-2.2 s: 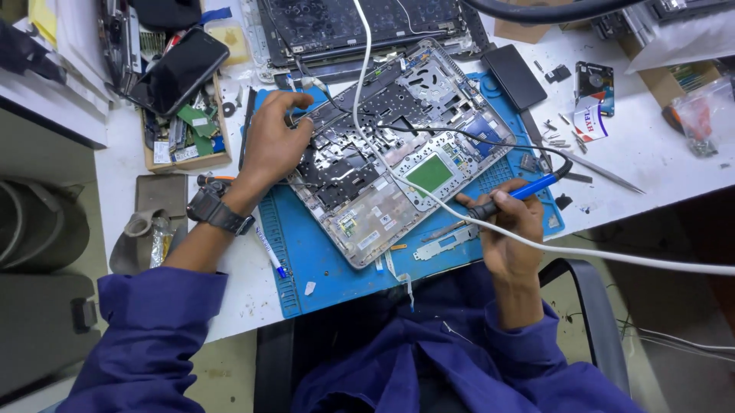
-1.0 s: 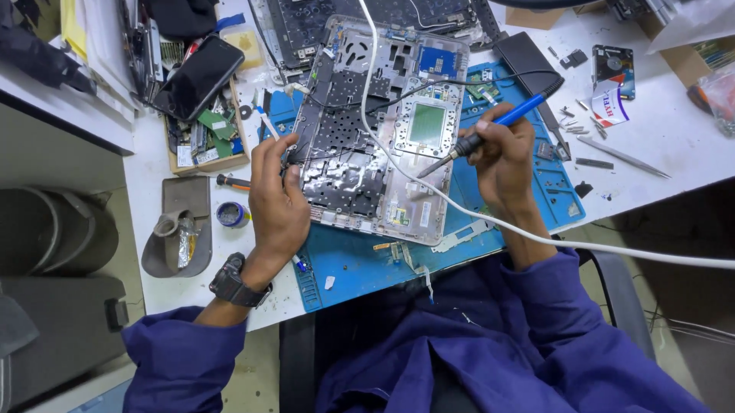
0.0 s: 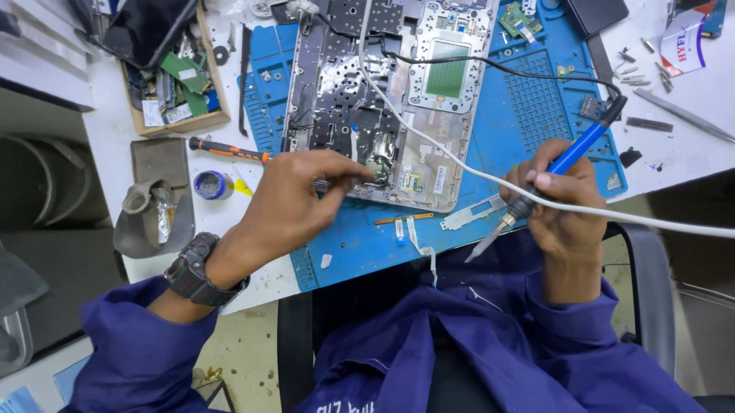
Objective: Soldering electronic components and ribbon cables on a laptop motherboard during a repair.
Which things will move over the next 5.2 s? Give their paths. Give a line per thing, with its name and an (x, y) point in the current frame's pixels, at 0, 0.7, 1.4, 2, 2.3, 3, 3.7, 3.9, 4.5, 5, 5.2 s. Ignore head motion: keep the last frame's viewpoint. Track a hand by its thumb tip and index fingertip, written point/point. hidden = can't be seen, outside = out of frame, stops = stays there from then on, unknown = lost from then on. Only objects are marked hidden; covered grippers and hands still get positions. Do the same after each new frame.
blue soldering iron: (542, 184) (532, 190) (532, 199) (506, 208) (459, 223) (423, 220) (422, 228) (419, 220) (406, 213) (403, 211) (400, 211)
short white ribbon cable with blue tip: (345, 111) (448, 143) (447, 144) (413, 150) (359, 176) (355, 183) (354, 188) (357, 187) (356, 186) (348, 178) (343, 177)
left hand: (350, 178)/(373, 173) (409, 172)/(443, 167) (403, 165)/(431, 168) (383, 175)/(405, 180) (338, 198)/(355, 198) (321, 206)/(321, 217) (314, 210)/(320, 222) (312, 209)/(320, 226) (312, 212)/(324, 227) (314, 203)/(337, 200) (312, 200)/(337, 198)
right hand: (535, 178)/(536, 179) (524, 196)/(520, 187) (538, 201)/(536, 192) (498, 218)/(502, 198) (444, 229)/(447, 213) (417, 228)/(414, 212) (415, 235)/(412, 214) (409, 228)/(412, 209) (398, 219)/(406, 205) (395, 220)/(405, 205) (392, 224)/(399, 206)

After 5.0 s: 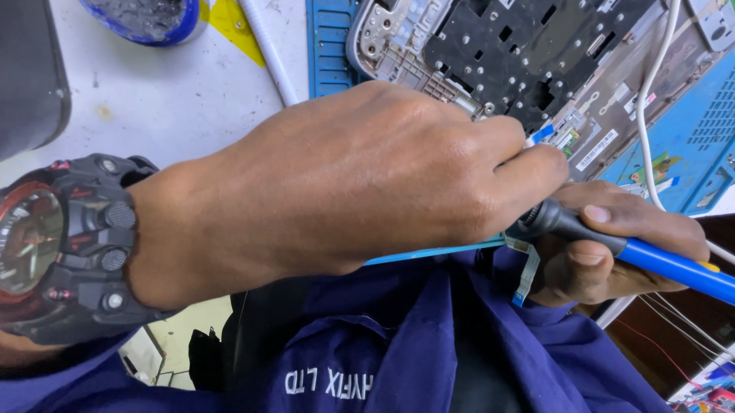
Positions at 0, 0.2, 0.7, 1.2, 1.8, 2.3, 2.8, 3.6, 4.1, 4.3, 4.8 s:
blue soldering iron: (611, 245) (607, 246) (606, 246) (608, 246) (612, 245) (606, 249) (604, 246) (609, 244) (606, 238) (603, 237) (630, 252)
left hand: (403, 141)/(491, 178) (409, 140)/(495, 175) (424, 146)/(504, 170) (414, 143)/(504, 171) (397, 152)/(499, 175) (404, 147)/(507, 175) (387, 147)/(511, 176) (383, 152)/(506, 176) (368, 142)/(503, 175) (384, 145)/(513, 170) (417, 152)/(483, 180)
right hand: (589, 257)/(604, 227) (583, 263)/(596, 228) (586, 256)/(606, 224) (587, 262)/(604, 228) (598, 256)/(608, 232) (590, 263)/(602, 234) (582, 266)/(598, 233) (591, 259)/(606, 223) (587, 259)/(619, 225) (584, 260)/(610, 220) (669, 271)/(637, 239)

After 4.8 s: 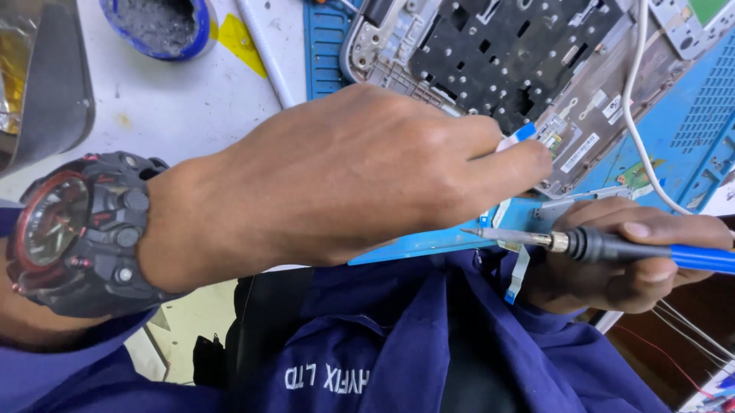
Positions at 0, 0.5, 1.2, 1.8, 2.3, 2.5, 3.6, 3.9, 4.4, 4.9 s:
blue soldering iron: (620, 249) (678, 267) outside outside outside outside (723, 251) stops
short white ribbon cable with blue tip: (513, 140) (591, 133) (672, 125) (684, 128) (696, 117) (689, 117) (672, 125) (673, 124) (683, 116) (682, 119)
left hand: (413, 154)/(473, 179) (547, 190)/(571, 197) (599, 141)/(639, 165) (643, 173)/(647, 163) (654, 157)/(649, 157) (638, 153)/(648, 158) (616, 146)/(623, 164) (614, 144)/(625, 163) (616, 142)/(632, 162) (616, 143)/(622, 163)
right hand: (656, 266)/(627, 237) (671, 264)/(660, 247) (724, 256)/(718, 242) outside outside/(727, 238) outside/(727, 239) (723, 257)/(713, 237) stops

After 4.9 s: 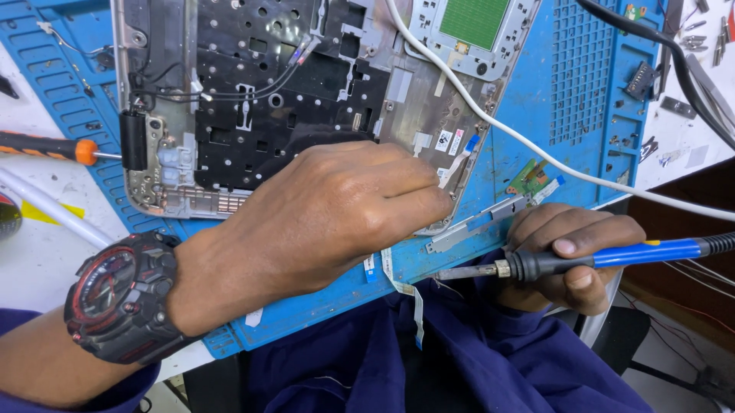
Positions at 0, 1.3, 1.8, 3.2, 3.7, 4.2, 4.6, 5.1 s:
blue soldering iron: (577, 259) (576, 260) (575, 260) (579, 263) (562, 267) (554, 261) stops
left hand: (412, 195)/(420, 214) (404, 192)/(410, 217) (406, 190)/(410, 216) (397, 186)/(406, 219) (394, 188)/(403, 221) (404, 193)/(408, 221) (394, 189)/(401, 223) (390, 187)/(398, 223)
right hand: (576, 269)/(565, 248) (576, 269)/(567, 252) (576, 269)/(566, 250) (581, 272)/(572, 251) (551, 278)/(558, 250) (546, 268)/(549, 245) (544, 267)/(547, 244) (549, 262)/(550, 243)

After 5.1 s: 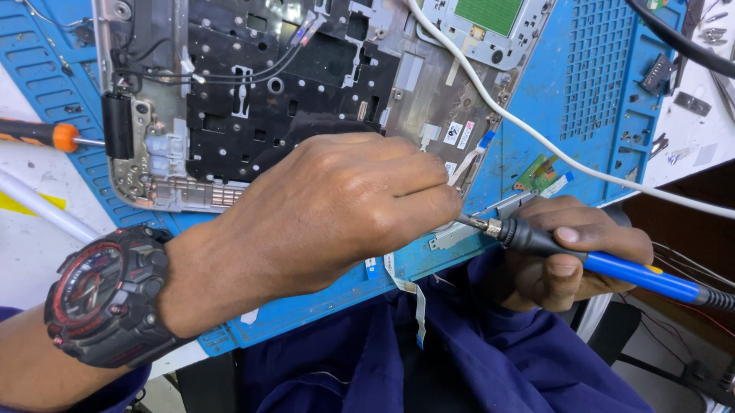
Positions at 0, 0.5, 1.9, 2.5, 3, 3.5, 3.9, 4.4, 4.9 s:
left hand: (401, 178)/(409, 217) (403, 179)/(409, 218) (413, 180)/(417, 215) (413, 181)/(416, 216) (415, 182)/(414, 216) (415, 182)/(412, 217) (411, 181)/(410, 217) stops

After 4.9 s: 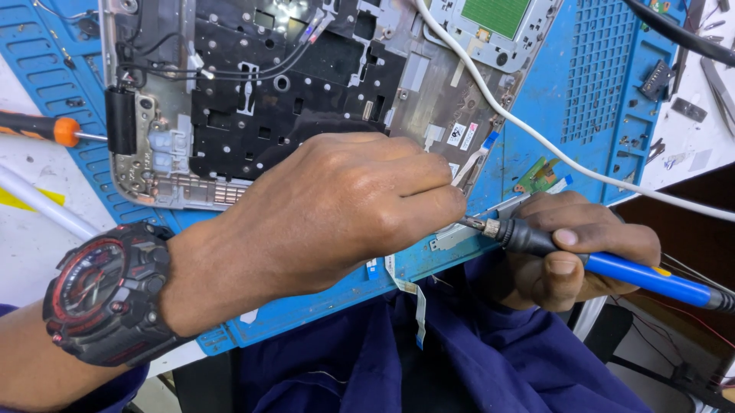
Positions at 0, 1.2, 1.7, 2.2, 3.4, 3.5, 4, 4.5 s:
short white ribbon cable with blue tip: (475, 158) (477, 157) (476, 157) (476, 154) (497, 151) (505, 146) hidden hidden
left hand: (411, 182)/(411, 219) (409, 179)/(409, 220) (406, 177)/(406, 221) (415, 181)/(406, 220) (416, 182)/(482, 165) (393, 175)/(486, 157) (383, 180)/(491, 145) (393, 176)/(492, 146)
right hand: (564, 253)/(566, 241) (570, 254)/(576, 246) (572, 253)/(581, 243) (561, 253)/(573, 248) (563, 258)/(574, 245) (563, 258)/(575, 246) (571, 258)/(583, 245) (567, 252)/(578, 238)

